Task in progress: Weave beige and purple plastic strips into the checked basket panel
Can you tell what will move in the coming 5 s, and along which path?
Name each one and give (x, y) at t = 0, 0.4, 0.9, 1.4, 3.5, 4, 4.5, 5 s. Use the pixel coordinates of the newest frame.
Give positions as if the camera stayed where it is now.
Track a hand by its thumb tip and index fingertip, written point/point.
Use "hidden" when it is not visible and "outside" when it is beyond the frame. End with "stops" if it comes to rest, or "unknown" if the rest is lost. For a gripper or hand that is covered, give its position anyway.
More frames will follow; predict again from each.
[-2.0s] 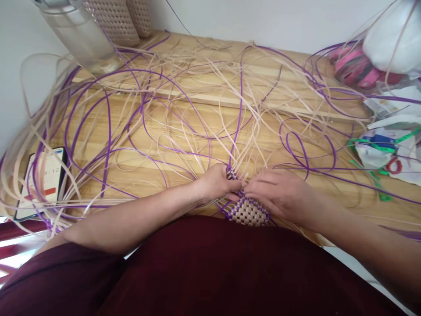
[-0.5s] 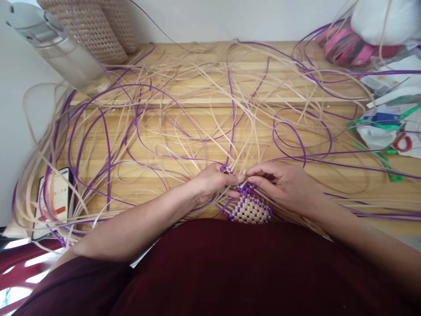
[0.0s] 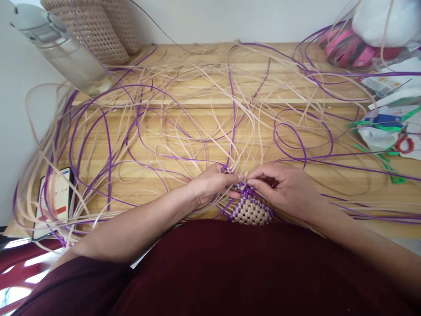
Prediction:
long purple plastic strip: hidden hidden hidden hidden hidden (285, 104) (302, 133) (291, 139)
left hand: (253, 180)/(247, 181) (254, 184)/(247, 183) (254, 183)/(247, 183) (253, 187)/(244, 184) (252, 188)/(244, 184) (251, 186)/(246, 180) (250, 181)/(242, 176) (249, 179)/(241, 174)
right hand: (251, 181)/(249, 183) (251, 183)/(251, 184) (251, 178)/(256, 181) (271, 204)/(268, 209) (248, 161)/(252, 163) (233, 172)/(229, 176) (231, 169)/(228, 173) (237, 167)/(232, 168)

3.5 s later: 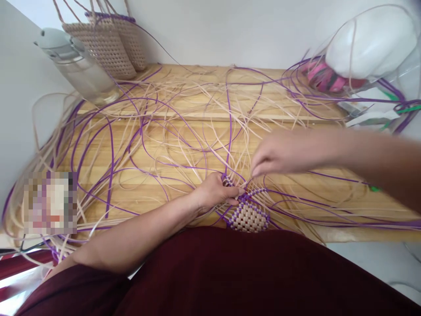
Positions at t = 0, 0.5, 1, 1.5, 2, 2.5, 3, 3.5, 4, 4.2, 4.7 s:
checked woven basket panel: (248, 214) (249, 211) (250, 210) (249, 211) (249, 211) (248, 211) (244, 216) (240, 220) (241, 219) (241, 221) (251, 214)
long purple plastic strip: hidden (277, 121) (293, 145) (284, 149) (291, 151) (291, 156) (299, 176) (290, 172) (293, 170) (297, 163) (302, 160)
long beige plastic strip: (248, 182) hidden hidden hidden (240, 188) (239, 189) (237, 194) (236, 200) (237, 203) (235, 206) (242, 197)
left hand: (250, 194)/(243, 191) (249, 192)/(244, 187) (248, 188)/(240, 183) (246, 185)/(239, 182) (247, 186)/(239, 185) (248, 186)/(238, 184) (246, 190)/(239, 187) (248, 188)/(239, 187) (249, 190)/(244, 187) (246, 191)/(242, 189) (250, 185)/(245, 186)
right hand: (246, 169)/(249, 171) (233, 179)/(229, 183) (231, 177)/(228, 181) (236, 174)/(231, 176) (245, 185)/(242, 187) (246, 183)/(243, 188) (242, 201)/(244, 201) (242, 216)/(238, 219) (242, 213)/(238, 215) (236, 212)/(237, 216) (254, 181)/(245, 182)

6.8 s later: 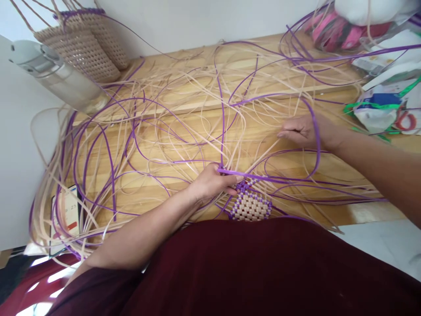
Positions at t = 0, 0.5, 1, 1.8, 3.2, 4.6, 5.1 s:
long purple plastic strip: (318, 140) (303, 145) (299, 137) (292, 123) stops
long beige plastic strip: (266, 151) (297, 113) hidden hidden hidden hidden hidden
long beige plastic strip: hidden hidden hidden (241, 159) (243, 180) (244, 168) (245, 174)
left hand: (246, 179)/(242, 180) (238, 182)/(241, 177) (237, 176)/(237, 174) (245, 176)/(238, 171) (246, 178)/(242, 179) (244, 182)/(238, 171) (244, 182)/(243, 176)
right hand: (279, 134)/(294, 137) (330, 100)/(318, 95) unknown

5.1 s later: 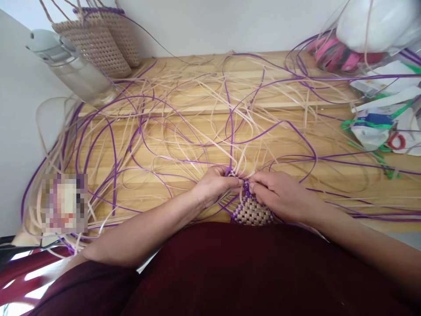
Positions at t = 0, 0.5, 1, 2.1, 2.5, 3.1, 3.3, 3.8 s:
long purple plastic strip: (303, 137) (303, 137) (303, 137) (303, 137) (301, 144) (297, 159) (305, 163) (311, 155)
long beige plastic strip: (249, 178) (252, 181) (253, 182) (246, 176) (257, 158) hidden hidden hidden
left hand: (248, 185)/(247, 180) (251, 186)/(245, 185) (252, 185)/(241, 188) (253, 180)/(245, 180) (248, 184)/(243, 181) (250, 186)/(243, 182) (252, 187)/(246, 180) (251, 184)/(246, 180)
right hand: (253, 184)/(260, 197) (252, 195)/(260, 206) (255, 197)/(263, 204) (248, 179)/(250, 182) (261, 160)/(259, 160) (255, 198)/(254, 199) (249, 176)/(253, 180) (258, 178)/(262, 182)

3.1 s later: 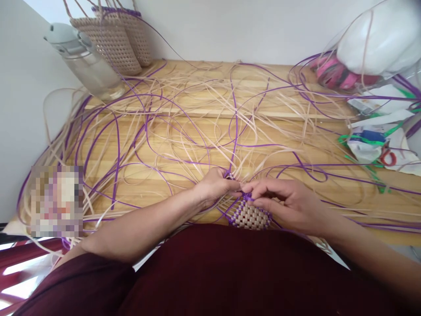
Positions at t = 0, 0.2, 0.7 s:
long purple plastic strip: (301, 164) (306, 170) (313, 162)
right hand: (256, 201)/(254, 202) (250, 180)/(253, 184) (259, 182)/(263, 186)

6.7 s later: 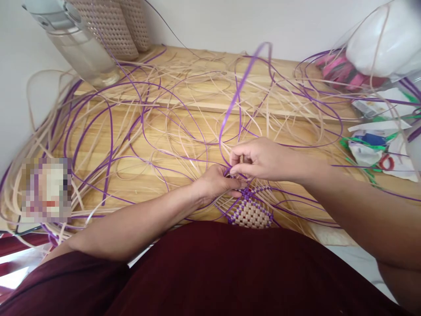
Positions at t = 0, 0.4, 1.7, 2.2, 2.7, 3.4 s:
checked woven basket panel: (251, 209) (252, 208) (251, 212) (240, 214) (243, 215) (239, 211)
long beige plastic strip: hidden hidden (244, 182) (234, 188) (234, 192) (233, 201)
long purple plastic strip: (247, 72) (305, 171) (311, 174) (299, 177) stops
left hand: (252, 186)/(245, 181) (253, 183)/(245, 173) (241, 180)/(242, 179) (239, 182)/(238, 182) (243, 181)/(242, 182) (250, 185)/(243, 184)
right hand: (233, 169)/(237, 170) (224, 163)/(225, 168) (256, 184)/(252, 182) (243, 206)/(229, 205) (239, 202)/(234, 201) (235, 213)/(233, 218)

